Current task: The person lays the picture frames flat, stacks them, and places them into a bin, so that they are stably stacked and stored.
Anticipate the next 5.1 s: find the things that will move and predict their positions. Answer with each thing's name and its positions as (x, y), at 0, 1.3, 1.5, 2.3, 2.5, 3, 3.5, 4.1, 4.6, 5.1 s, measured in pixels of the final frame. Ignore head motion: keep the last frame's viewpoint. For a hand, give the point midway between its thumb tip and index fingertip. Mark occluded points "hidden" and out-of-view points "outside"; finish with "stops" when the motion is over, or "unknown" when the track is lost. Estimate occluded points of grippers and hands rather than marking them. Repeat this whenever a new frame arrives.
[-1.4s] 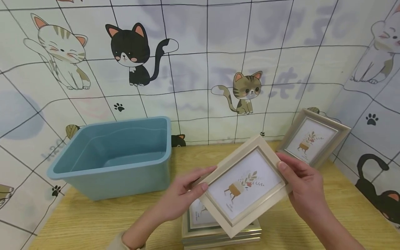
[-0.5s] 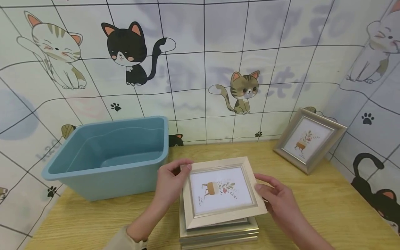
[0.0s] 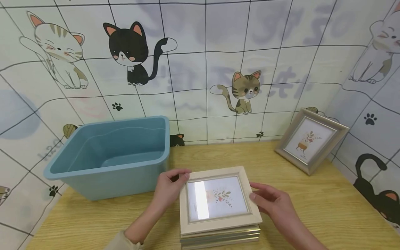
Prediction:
silver-gray picture frame: (309, 141) (309, 141) (309, 141) (309, 141) (309, 141) (309, 141) (308, 141) (307, 144) (300, 150) (277, 143)
left hand: (192, 174) (194, 177) (194, 178) (194, 178) (194, 178) (194, 178) (194, 177) (194, 178) (194, 177) (199, 169)
right hand: (253, 189) (251, 195) (252, 195) (297, 146) (305, 129) (340, 110) (335, 115) (333, 123) (327, 128) (313, 119)

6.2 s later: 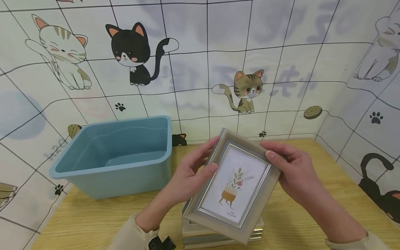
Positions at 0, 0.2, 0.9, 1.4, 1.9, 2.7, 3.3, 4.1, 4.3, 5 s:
silver-gray picture frame: (234, 185) (234, 186) (233, 186) (235, 188) (234, 185) (235, 179) (222, 191) (219, 194) stops
left hand: (221, 151) (222, 152) (219, 154) (220, 157) (217, 161) (204, 168) (198, 167) (198, 169) stops
right hand: (266, 149) (266, 150) (266, 150) (267, 151) (268, 151) (273, 156) (261, 184) (257, 194) stops

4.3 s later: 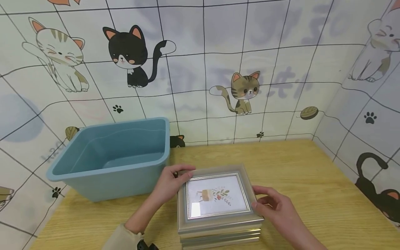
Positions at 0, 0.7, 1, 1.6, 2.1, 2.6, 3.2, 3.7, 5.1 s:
blue plastic bin: (116, 158) (116, 158) (116, 158) (116, 158) (116, 158) (116, 158) (118, 156) (126, 156) (173, 153)
left hand: (196, 172) (196, 173) (195, 173) (162, 163) (104, 152) (76, 151) (75, 154) (79, 153) (128, 150)
right hand: (254, 196) (253, 196) (256, 182) (225, 144) (192, 139) (160, 150) (162, 139) (171, 142) (220, 138)

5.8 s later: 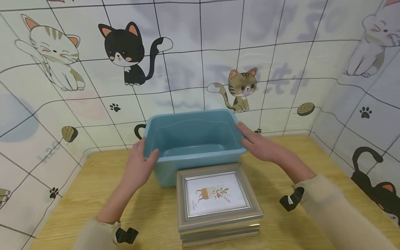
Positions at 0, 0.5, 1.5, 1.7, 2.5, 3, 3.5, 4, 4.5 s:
blue plastic bin: (194, 146) (203, 144) stops
left hand: (152, 143) (161, 141) (154, 145) (154, 158) (174, 185) (183, 187) stops
right hand: (241, 131) (250, 130) (262, 131) (263, 146) (249, 180) (250, 176) (247, 183) stops

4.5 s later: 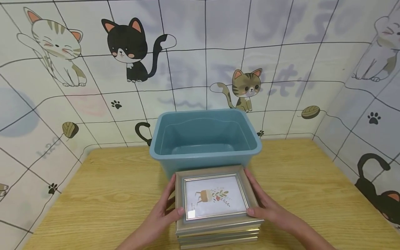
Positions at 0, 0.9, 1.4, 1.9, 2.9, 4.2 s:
silver-gray picture frame: (215, 197) (215, 198) (214, 201) (213, 204) (212, 195) (216, 171)
left hand: (182, 190) (183, 191) (180, 195) (179, 199) (178, 186) (171, 158)
right hand: (248, 186) (250, 187) (249, 190) (252, 194) (253, 185) (271, 154)

